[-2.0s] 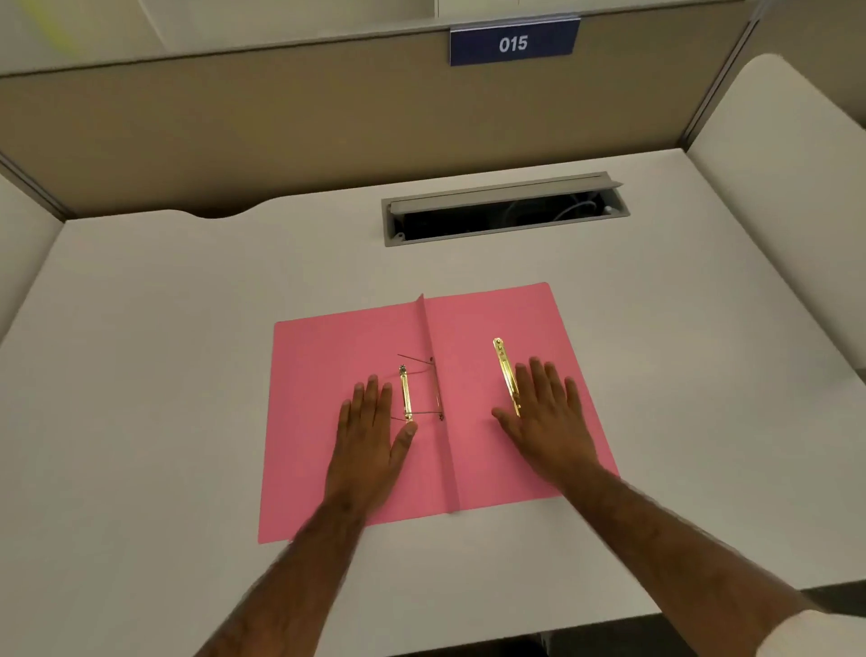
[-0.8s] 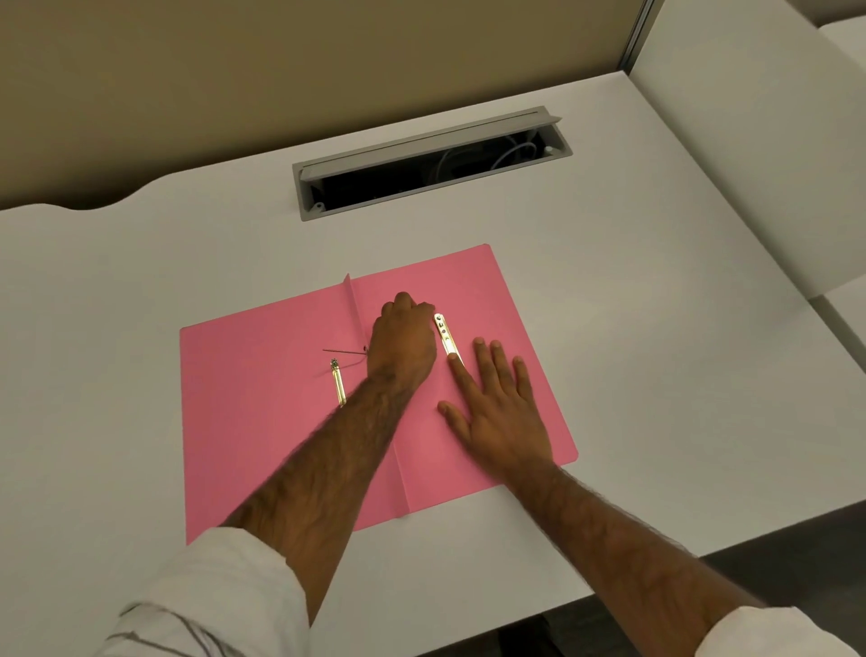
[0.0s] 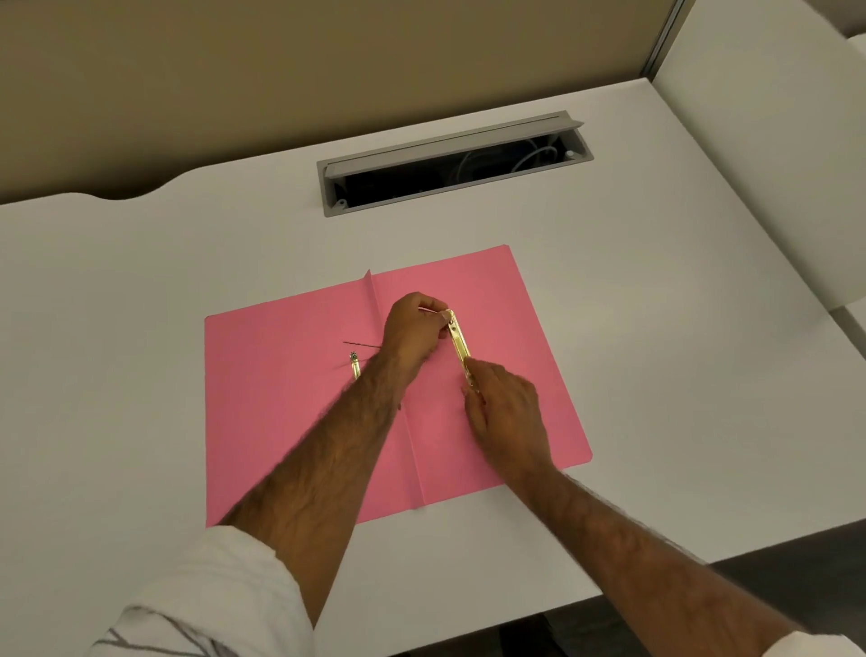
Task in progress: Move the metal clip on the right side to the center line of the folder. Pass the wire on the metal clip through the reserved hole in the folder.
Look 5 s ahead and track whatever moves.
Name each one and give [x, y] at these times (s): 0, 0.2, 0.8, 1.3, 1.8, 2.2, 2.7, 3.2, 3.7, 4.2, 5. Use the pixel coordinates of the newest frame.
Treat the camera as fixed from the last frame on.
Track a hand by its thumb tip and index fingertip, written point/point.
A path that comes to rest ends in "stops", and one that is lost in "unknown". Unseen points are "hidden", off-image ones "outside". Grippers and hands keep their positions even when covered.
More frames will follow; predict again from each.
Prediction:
gold metal clip bar: [461, 348] [435, 350] [343, 369] [348, 373] [349, 372] [356, 372] [357, 371] [359, 372] [361, 373] [370, 376] [398, 379]
left hand: [443, 316]/[443, 310] [413, 318]/[414, 312] [339, 354]/[343, 354] [346, 359]/[350, 356] [351, 354]/[354, 350] [357, 357]/[359, 352] [357, 355]/[349, 334] [357, 356]/[353, 339] [358, 357]/[353, 343] [373, 358]/[362, 346] [384, 373]/[389, 362]
right hand: [472, 386]/[470, 359] [445, 375]/[445, 352] [355, 363]/[358, 369] [367, 346]/[361, 346] [368, 343]/[364, 342] [388, 366]/[376, 362] [382, 404]/[370, 399] [385, 399]/[368, 390] [385, 400]/[368, 393] [391, 386]/[387, 378] [408, 396]/[402, 371]

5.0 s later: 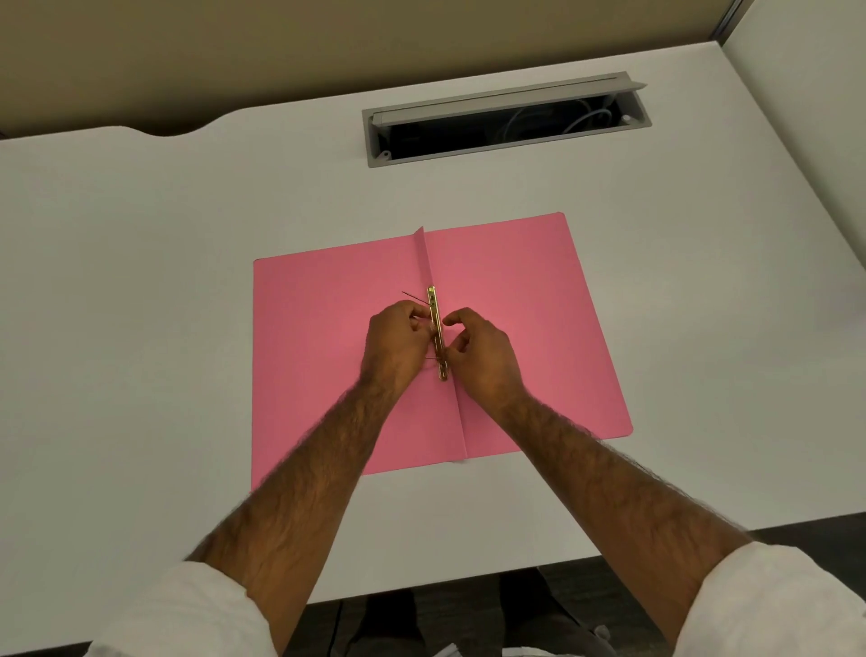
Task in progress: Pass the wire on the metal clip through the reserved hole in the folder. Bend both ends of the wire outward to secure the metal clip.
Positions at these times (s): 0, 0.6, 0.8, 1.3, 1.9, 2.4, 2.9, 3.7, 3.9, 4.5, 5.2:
left hand: [424, 325]/[429, 315] [443, 368]/[426, 301] [447, 375]/[418, 291] [447, 377]/[422, 287] [447, 377]/[420, 289] [444, 379]/[424, 294] [444, 380]/[435, 306] [445, 378]/[436, 308] [446, 378]/[434, 310] [450, 379]/[439, 315] [448, 375]/[437, 304]
right hand: [446, 350]/[442, 325] [446, 351]/[441, 323] [446, 350]/[440, 316] [445, 350]/[444, 305] [436, 325]/[428, 284] [447, 289]/[451, 289] [439, 286]/[439, 286] [442, 290]/[438, 288] [440, 294]/[441, 291] [437, 286]/[431, 288] [429, 290]/[441, 268]

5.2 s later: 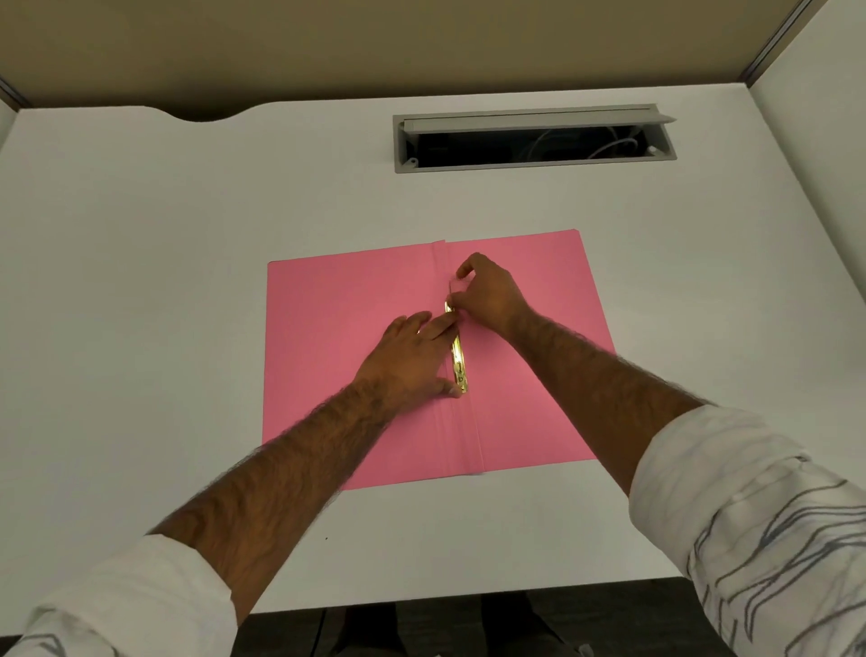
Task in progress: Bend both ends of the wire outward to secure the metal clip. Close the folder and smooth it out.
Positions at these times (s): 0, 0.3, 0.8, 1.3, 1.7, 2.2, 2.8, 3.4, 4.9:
left hand: [461, 388]/[456, 316] [460, 388]/[455, 316] [459, 386]/[454, 318] [457, 389]/[454, 317] [456, 386]/[453, 317] [458, 388]/[455, 318] [457, 386]/[455, 318] [261, 318]/[256, 293] [245, 259]/[264, 276]
right hand: [448, 301]/[462, 280] [480, 321]/[474, 315] [467, 380]/[462, 375] [477, 385]/[469, 386] [468, 397]/[464, 395] [468, 401]/[474, 402] [460, 430]/[466, 396] [453, 431]/[467, 380] [450, 413]/[462, 358]

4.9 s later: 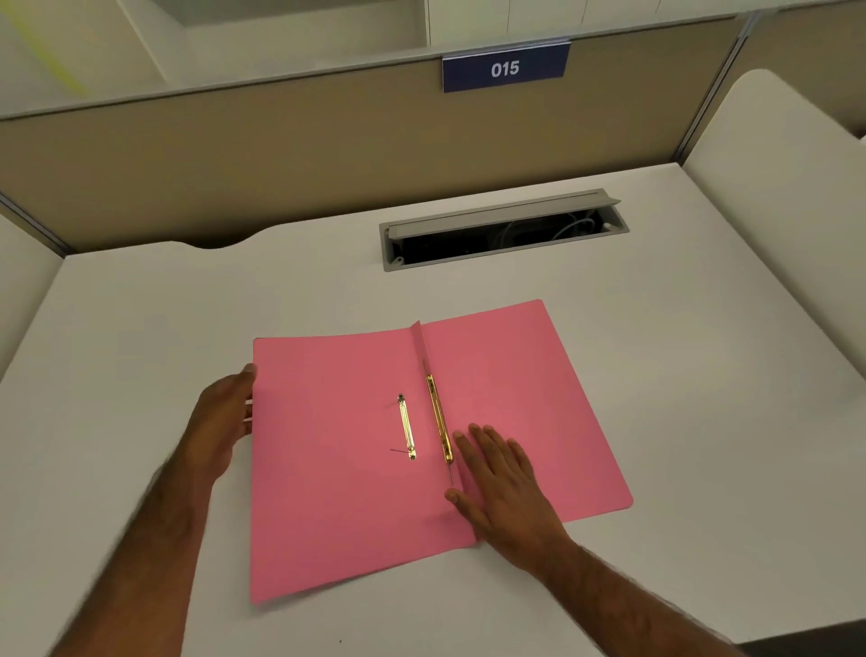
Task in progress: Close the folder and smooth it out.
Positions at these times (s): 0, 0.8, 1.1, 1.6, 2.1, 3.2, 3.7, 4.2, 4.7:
pink paper folder: [433, 433] [491, 420] [516, 411] [525, 413] [516, 420] [328, 303] [316, 290] [311, 273] [314, 268]
left hand: [257, 365]/[274, 376] [436, 368]/[440, 352] [474, 441]/[440, 397] [495, 460]/[457, 409] [488, 471]/[434, 441] [256, 340]/[252, 310] [253, 331]/[252, 313] [256, 323]/[252, 310] [272, 322]/[254, 298]
right hand: [452, 489]/[458, 433] [423, 364]/[439, 300] [521, 365]/[511, 317] [577, 388]/[584, 380] [576, 418]/[594, 381] [411, 361]/[413, 345] [382, 335]/[386, 326] [371, 316]/[380, 299] [361, 313]/[375, 295]

